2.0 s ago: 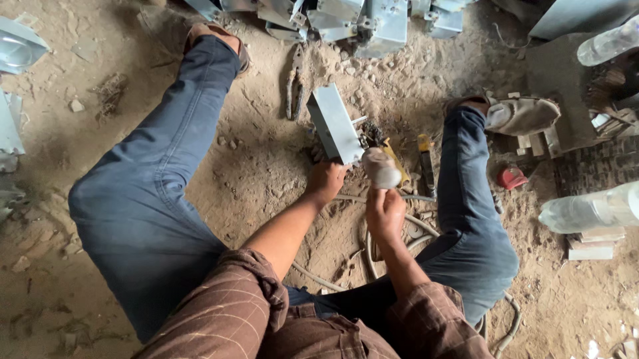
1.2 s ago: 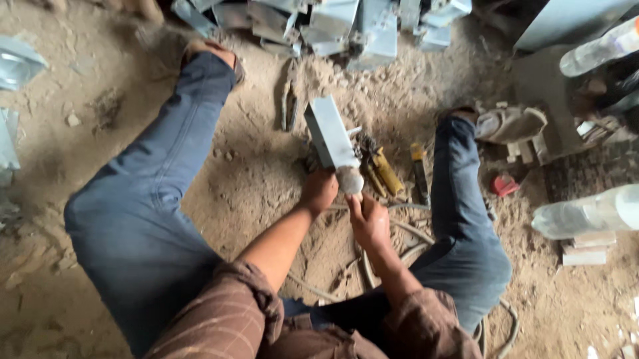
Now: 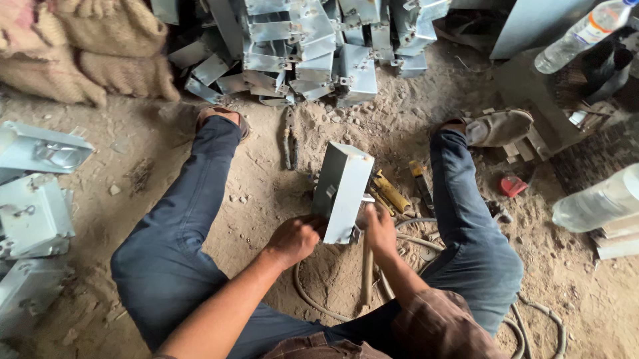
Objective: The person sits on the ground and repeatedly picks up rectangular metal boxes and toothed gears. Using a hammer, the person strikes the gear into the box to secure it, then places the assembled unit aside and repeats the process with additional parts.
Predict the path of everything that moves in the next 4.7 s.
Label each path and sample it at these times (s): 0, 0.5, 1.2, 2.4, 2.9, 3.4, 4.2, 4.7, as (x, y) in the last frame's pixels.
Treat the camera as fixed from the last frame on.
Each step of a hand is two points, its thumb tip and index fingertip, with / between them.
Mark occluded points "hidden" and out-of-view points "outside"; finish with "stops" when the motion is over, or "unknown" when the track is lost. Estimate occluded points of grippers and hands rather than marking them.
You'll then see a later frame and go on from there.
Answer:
wooden-handled hammer: (368, 239) (359, 266) stops
rectangular sheet-metal box: (342, 191) (361, 205) (354, 205) (353, 242) (348, 240) (342, 215) (375, 61) (365, 66)
left hand: (317, 227)/(318, 235) (337, 238)/(348, 230) (345, 254)/(335, 182) (331, 266)/(338, 194) (333, 265)/(338, 193) (335, 252)/(330, 204) (321, 243)/(318, 218) (326, 246)/(326, 226)
right hand: (372, 209)/(368, 214) (362, 243)/(359, 208) (355, 253)/(361, 208) (355, 223)/(341, 206) (343, 248)/(358, 197) (352, 259)/(356, 199) (363, 69)/(388, 65) (361, 95)/(380, 76)

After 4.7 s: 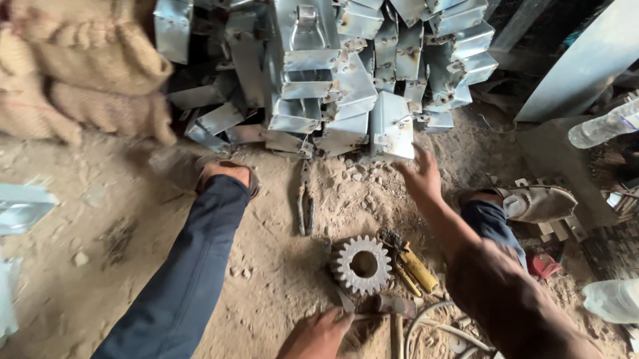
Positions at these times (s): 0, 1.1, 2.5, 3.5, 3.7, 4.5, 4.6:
wooden-handled hammer: (395, 325) (395, 325) (395, 325) (408, 339) (403, 336) (453, 303) (475, 300)
rectangular sheet-metal box: outside outside outside (358, 266) (349, 259) (373, 267) (377, 269)
left hand: (350, 347)/(347, 315) outside (38, 348)/outside (337, 273)/(326, 267) (328, 264)/(322, 261) (371, 290)/(356, 264) (373, 294)/(356, 264)
right hand: (394, 164)/(415, 143) (364, 317)/(360, 288) (397, 318)/(400, 296) (410, 302)/(409, 297) (396, 315)/(400, 312) (441, 288)/(428, 303) (467, 295)/(446, 305)

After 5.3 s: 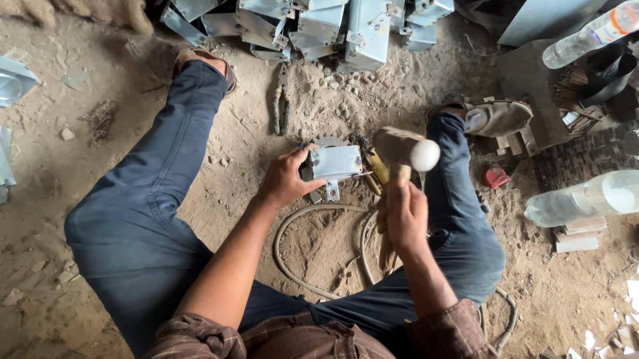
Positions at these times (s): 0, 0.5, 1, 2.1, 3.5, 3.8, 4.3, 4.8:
wooden-handled hammer: (400, 177) (403, 174) (386, 164) (434, 170) (384, 154) (374, 149) (374, 142) (363, 147)
rectangular sheet-metal box: (333, 163) (335, 162) (334, 160) (367, 140) (362, 147) stops
left hand: (322, 178)/(313, 146) (323, 179)/(315, 145) (325, 177)/(316, 145) (361, 156)/(345, 135) (362, 160)/(350, 126) (363, 161)/(348, 127) (363, 162)/(348, 134) (362, 160)/(347, 134)
right hand: (401, 180)/(387, 200) (404, 177)/(389, 199) (385, 164)/(376, 185) (432, 181)/(418, 194) (383, 155)/(379, 176) (375, 154)/(373, 175) (376, 145)/(372, 168) (362, 144)/(363, 167)

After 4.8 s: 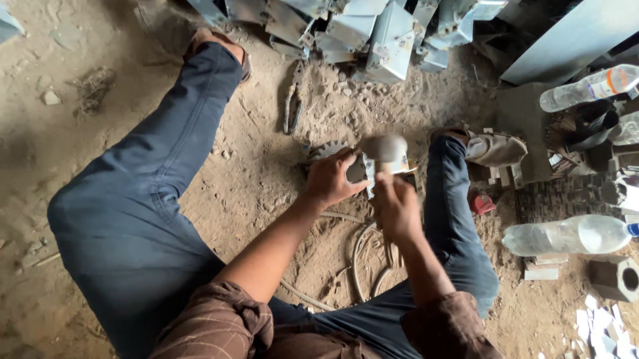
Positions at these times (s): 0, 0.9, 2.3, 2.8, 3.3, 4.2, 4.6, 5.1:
wooden-handled hammer: (384, 175) (410, 209) (364, 214) (368, 201) (379, 187) (381, 198) (391, 198) (392, 188)
rectangular sheet-metal box: (369, 170) (374, 166) (314, 176) (311, 175) (310, 172) (323, 186) (344, 176) (324, 188)
left hand: (369, 180)/(357, 151) (364, 187)/(364, 163) (306, 183)/(327, 161) (306, 182)/(325, 159) (313, 183)/(318, 166) (314, 198)/(329, 179) (333, 214)/(358, 196) (336, 178)/(341, 155)
right hand: (380, 170)/(376, 192) (411, 209)/(397, 219) (364, 207)/(359, 226) (368, 193)/(360, 211) (378, 184)/(365, 198) (373, 193)/(363, 206) (381, 190)/(376, 194) (368, 202)/(375, 196)

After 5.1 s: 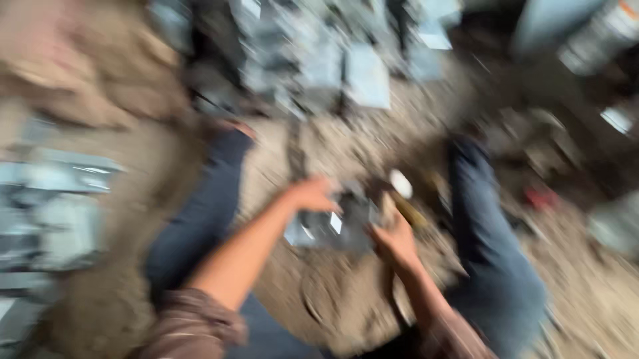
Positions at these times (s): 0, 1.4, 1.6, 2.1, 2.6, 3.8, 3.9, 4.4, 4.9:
wooden-handled hammer: (389, 209) (368, 229) (378, 221) (382, 227) (371, 226) (376, 217) (382, 214) (370, 227) (375, 234)
rectangular sheet-metal box: (329, 224) (321, 204) (319, 204) (322, 211) stops
left hand: (338, 214)/(343, 193) (321, 206)/(329, 189) (322, 205)/(329, 190) (323, 207)/(330, 192) (325, 208)/(331, 195) (325, 211)/(331, 194) (326, 213)/(332, 197) (326, 211)/(331, 195) (322, 206)/(329, 193)
right hand: (367, 227)/(379, 221) (362, 235)/(365, 229) (365, 223)/(370, 214) (366, 227)/(370, 224) (367, 230)/(370, 234) (368, 219)/(371, 221) (371, 216)/(376, 220) (362, 227)/(367, 226) (365, 231)/(372, 231)

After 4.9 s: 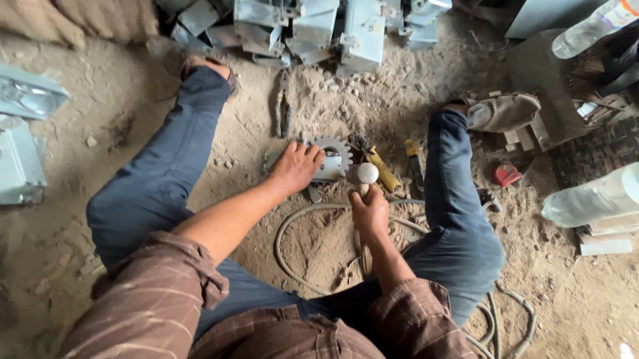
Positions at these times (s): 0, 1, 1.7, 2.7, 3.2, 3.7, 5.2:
wooden-handled hammer: (363, 194) (360, 192) (364, 195) (384, 180) (361, 187) (362, 179) (389, 190)
rectangular sheet-metal box: (308, 166) (316, 187) (329, 185) (310, 165) (316, 163) (313, 168) (335, 120)
left hand: (310, 161)/(318, 147) (306, 163)/(310, 171) (278, 169)/(304, 145) (309, 182)/(317, 151) (306, 174)/(320, 152) (307, 178)/(320, 155) (336, 145)/(325, 144)
right hand: (354, 191)/(360, 191) (340, 192)/(348, 187) (353, 188)/(345, 181) (382, 171)/(376, 178) (361, 183)/(357, 186) (358, 175)/(352, 181) (388, 178)/(379, 190)

